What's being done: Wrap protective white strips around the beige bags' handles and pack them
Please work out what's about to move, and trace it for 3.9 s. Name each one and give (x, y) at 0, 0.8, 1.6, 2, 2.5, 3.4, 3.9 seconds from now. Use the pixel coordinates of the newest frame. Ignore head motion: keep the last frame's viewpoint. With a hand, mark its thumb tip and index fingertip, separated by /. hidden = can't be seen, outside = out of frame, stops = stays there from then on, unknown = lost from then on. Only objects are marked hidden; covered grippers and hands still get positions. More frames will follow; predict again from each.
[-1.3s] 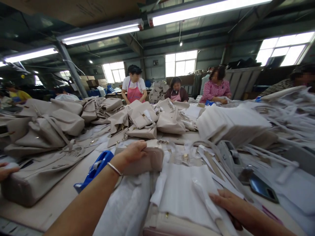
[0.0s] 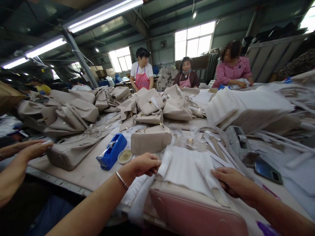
large beige handbag: (191, 191) (195, 179) (199, 160) stops
long white-wrapped strap: (180, 134) (180, 134) (191, 135) (196, 130) (216, 136) (215, 148) (207, 153)
left hand: (165, 164)/(158, 168) (161, 168)/(156, 170) (185, 147)/(183, 151) (203, 126)/(198, 127) (213, 144)/(212, 146) (214, 140)/(227, 156) (208, 184)/(206, 191)
right hand: (209, 171)/(219, 182) (212, 176)/(223, 189) (195, 136)/(196, 139) (194, 141)/(197, 144) (228, 130)/(220, 123) (222, 92)/(228, 86) (217, 94)/(226, 91)

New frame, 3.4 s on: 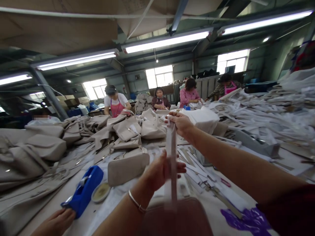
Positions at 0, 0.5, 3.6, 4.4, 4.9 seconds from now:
long white-wrapped strap: (172, 154) (166, 160) (114, 130) (148, 157) (155, 161)
left hand: (166, 148)/(178, 158) (165, 180)/(168, 188) (20, 110)/(7, 111) (144, 189)/(148, 193) (162, 191)/(163, 193)
right hand: (167, 117)/(169, 113) (166, 118)/(170, 116) (171, 166)/(168, 156) (160, 141)/(152, 129) (152, 180)/(157, 189)

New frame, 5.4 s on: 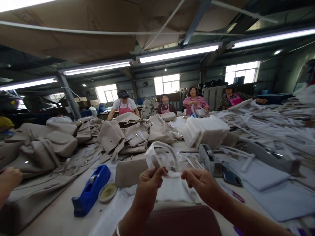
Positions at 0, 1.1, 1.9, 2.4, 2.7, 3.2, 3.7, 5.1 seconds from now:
long white-wrapped strap: (161, 157) (170, 164) (167, 165) (173, 166) (172, 166) (173, 172) (173, 170) (177, 172)
left hand: (164, 168)/(167, 172) (172, 182)/(174, 189) (167, 181)/(168, 187) (177, 187)/(181, 192) (173, 182)/(173, 195) (177, 189)/(182, 192) (178, 178)/(177, 187) (182, 183)/(181, 188)
right hand: (181, 173)/(180, 182) (175, 181)/(175, 190) (173, 188)/(175, 195) (175, 176)/(181, 185) (172, 189)/(178, 196) (175, 173)/(184, 183) (178, 187)/(176, 189) (175, 172)/(179, 177)

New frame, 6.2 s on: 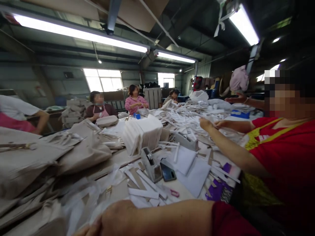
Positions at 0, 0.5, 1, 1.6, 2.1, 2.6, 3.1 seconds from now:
large beige handbag: (89, 211) (89, 211) (89, 211) (89, 211) (89, 211) outside hidden
long white-wrapped strap: hidden (97, 213) (96, 227) (99, 226) (95, 229) outside outside
right hand: outside/(105, 233) (99, 207)/(109, 212) (100, 235)/outside (105, 219)/(111, 220) (102, 227)/(108, 227) (111, 235)/outside outside

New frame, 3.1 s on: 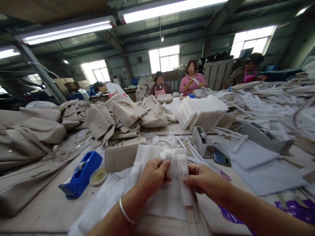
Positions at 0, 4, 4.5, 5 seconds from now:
large beige handbag: (170, 200) hidden hidden (198, 200)
right hand: (182, 180)/(179, 177) (177, 156)/(178, 155) (178, 152)/(180, 151) (192, 156)/(192, 162)

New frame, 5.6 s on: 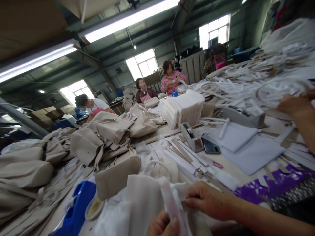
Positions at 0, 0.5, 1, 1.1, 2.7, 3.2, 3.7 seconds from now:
large beige handbag: hidden hidden (150, 218) (150, 219) (152, 220) (153, 230) (151, 233)
flat beige strip: (187, 205) (176, 209) (163, 214) (165, 211) hidden (172, 229) (168, 232)

